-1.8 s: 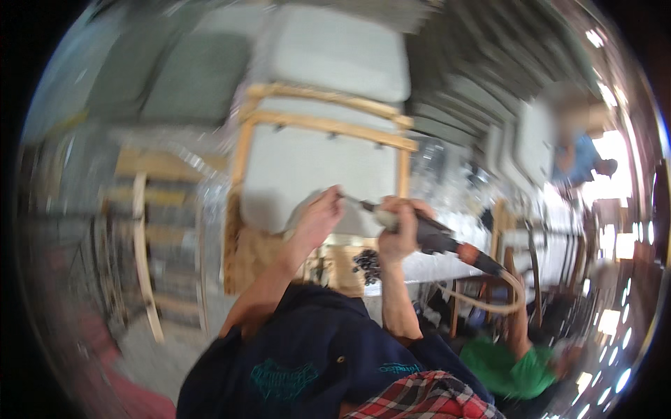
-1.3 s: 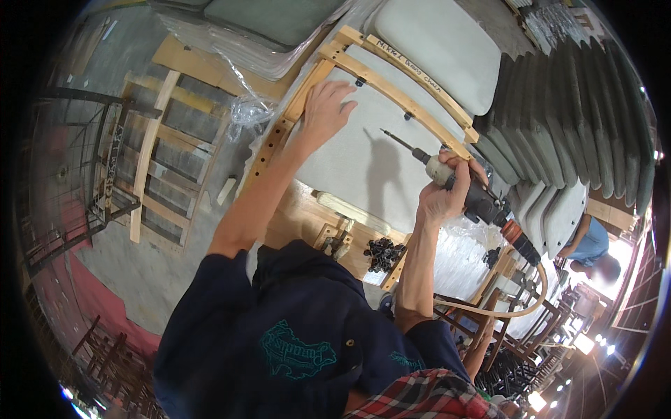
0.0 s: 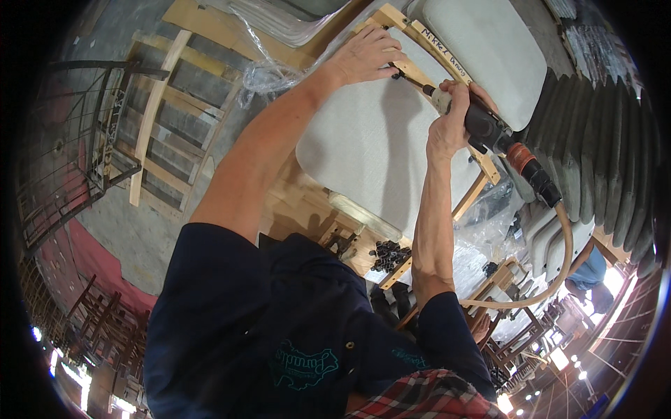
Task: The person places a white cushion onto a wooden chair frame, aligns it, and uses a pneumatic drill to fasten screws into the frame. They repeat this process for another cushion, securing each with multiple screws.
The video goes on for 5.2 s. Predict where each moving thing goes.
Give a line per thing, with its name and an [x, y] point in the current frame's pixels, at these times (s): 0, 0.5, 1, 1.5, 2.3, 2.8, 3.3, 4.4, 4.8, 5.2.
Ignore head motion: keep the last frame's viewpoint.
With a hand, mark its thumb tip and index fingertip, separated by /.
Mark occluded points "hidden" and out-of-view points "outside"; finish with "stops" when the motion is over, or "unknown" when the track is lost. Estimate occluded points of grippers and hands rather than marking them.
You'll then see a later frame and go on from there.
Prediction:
pneumatic drill with hose: [484, 128] [483, 85] [508, 176] [505, 182] [507, 182] [494, 151] [485, 130] [475, 91] [492, 109] [487, 104]
right hand: [457, 86]/[474, 85] [437, 58]/[454, 52] [488, 129]/[504, 129] [487, 136]/[504, 137] [489, 136]/[504, 135] [472, 107]/[490, 108] [457, 88]/[475, 88] [432, 61]/[447, 54] [449, 75]/[451, 74] [446, 72]/[464, 67]

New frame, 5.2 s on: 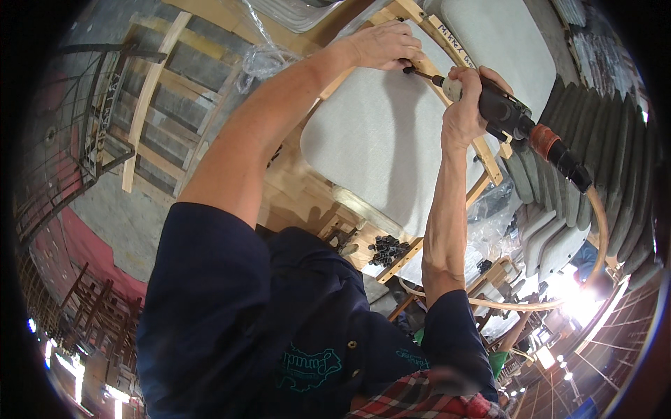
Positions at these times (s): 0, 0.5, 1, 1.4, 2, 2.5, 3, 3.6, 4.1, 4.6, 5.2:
pneumatic drill with hose: [503, 110] [499, 107] [494, 109] [487, 97] [491, 80] [489, 80] [485, 78] [482, 76] [483, 77] [529, 169] [470, 336]
left hand: [403, 65]/[422, 59] [403, 65]/[423, 59] [404, 65]/[422, 59] [404, 65]/[421, 59] [402, 66]/[418, 60] [403, 66]/[418, 59] [403, 67]/[420, 61] [408, 44]/[416, 37] [403, 45]/[411, 40] [405, 42]/[407, 35] [389, 73]/[395, 53]
right hand: [465, 72]/[483, 70] [461, 70]/[480, 67] [460, 74]/[477, 71] [449, 62]/[466, 59] [448, 51]/[462, 48] [448, 51]/[460, 49] [445, 52]/[451, 52] [439, 49]/[453, 46] [438, 50]/[453, 46] [462, 94]/[472, 86] [465, 288]/[474, 289]

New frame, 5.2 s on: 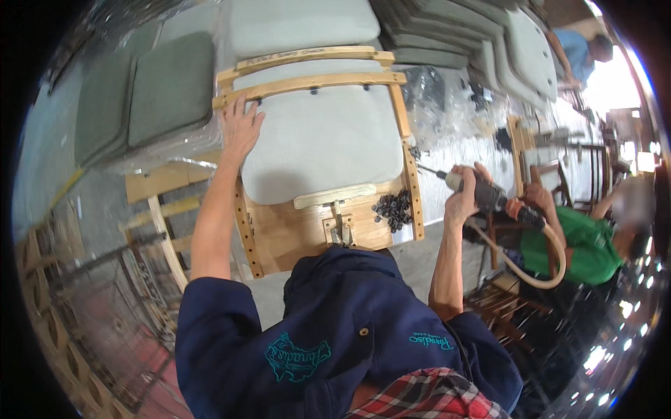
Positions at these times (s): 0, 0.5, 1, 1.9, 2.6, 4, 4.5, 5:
pneumatic drill with hose: [489, 196] [474, 169] [457, 164] stops
white seat cushion: [320, 136] [320, 136] [320, 136] [320, 136] [320, 136] [314, 138] [326, 189] [335, 214]
left hand: [262, 116]/[253, 103] [296, 114]/[293, 109] outside outside outside [253, 166]/[241, 184] [248, 231]/[243, 240] [236, 271]/[240, 251]
right hand: [466, 171]/[476, 164] [450, 145]/[456, 143] [431, 145]/[439, 140] [367, 233]/[382, 211] [353, 230]/[366, 206] [379, 142]/[390, 149] [394, 194]/[397, 193] [400, 252]/[402, 219]

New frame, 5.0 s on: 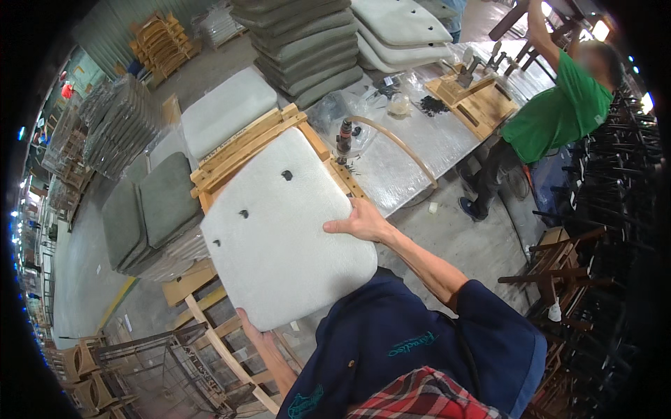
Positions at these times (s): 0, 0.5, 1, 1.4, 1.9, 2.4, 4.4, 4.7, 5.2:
white seat cushion: [287, 230] [362, 141] [494, 160] [494, 181] [493, 157] [488, 155] [496, 107] stops
left hand: [236, 305]/[243, 294] [151, 192]/[167, 173] [472, 67]/[454, 70] [488, 121]/[468, 128] [474, 115]/[450, 119] [465, 115]/[445, 115] [445, 236]/[439, 239] [426, 349]/[455, 305] outside
right hand: [328, 228]/[332, 207] [502, 217]/[477, 185] [559, 254]/[536, 221] [530, 240]/[521, 234] [518, 188]/[515, 186] [510, 174]/[508, 176] [491, 226]/[489, 219] [501, 201]/[499, 196] [411, 268]/[412, 259]

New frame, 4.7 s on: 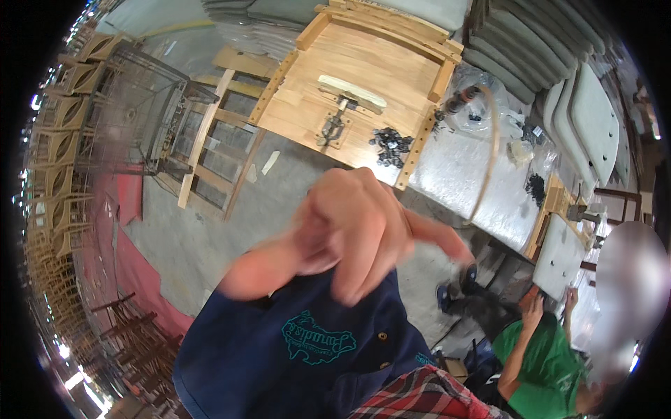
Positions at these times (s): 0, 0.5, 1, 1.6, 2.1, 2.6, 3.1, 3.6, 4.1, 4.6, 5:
white seat cushion: [425, 10] [425, 10] [425, 10] [424, 12] [419, 7] outside [370, 39] [376, 50] [364, 61] [410, 26] outside
left hand: [253, 279]/[341, 294] [78, 146]/[95, 189] [109, 47]/[116, 82] outside [296, 4]/[326, 22] [280, 80]/[285, 81] [273, 65]/[276, 65] [317, 20]/[307, 28] [298, 38]/[289, 49] [323, 64]/[333, 76] [370, 13]/[411, 28]
right hand: [474, 298]/[478, 294] [373, 235]/[383, 233] [376, 149]/[385, 144] [468, 28]/[470, 39] [462, 19]/[464, 28] [404, 2]/[418, 12] [399, 72]/[409, 80] [410, 91]/[417, 102] [415, 94]/[423, 110] [478, 34]/[526, 47] [336, 26]/outside

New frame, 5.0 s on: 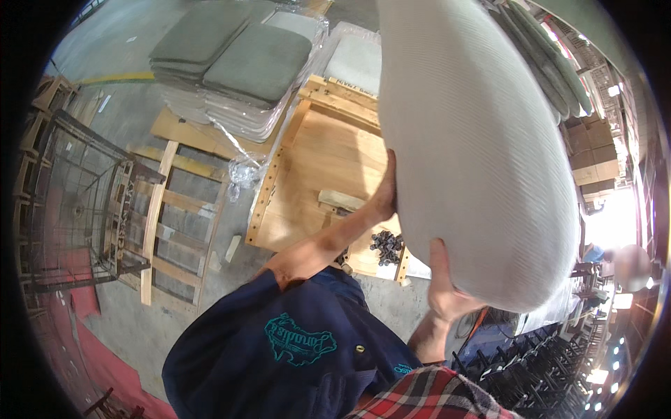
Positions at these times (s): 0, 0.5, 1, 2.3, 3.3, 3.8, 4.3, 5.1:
white seat cushion: [477, 157] [370, 190] [366, 177] [374, 144] [364, 153] [344, 114] [350, 114] [374, 152]
left hand: [393, 146]/[417, 150] [342, 178]/[353, 184] [326, 200]/[337, 205] [295, 165]/[276, 161] [320, 193]/[295, 185] [343, 175]/[326, 147] [339, 178]/[327, 149] [331, 174]/[322, 146]
right hand: [448, 253]/[518, 242] [375, 251]/[385, 211] [347, 228]/[346, 197] [414, 201]/[421, 210] [396, 212]/[409, 219] [380, 187]/[401, 175] [378, 188]/[397, 177] [407, 232]/[412, 230]

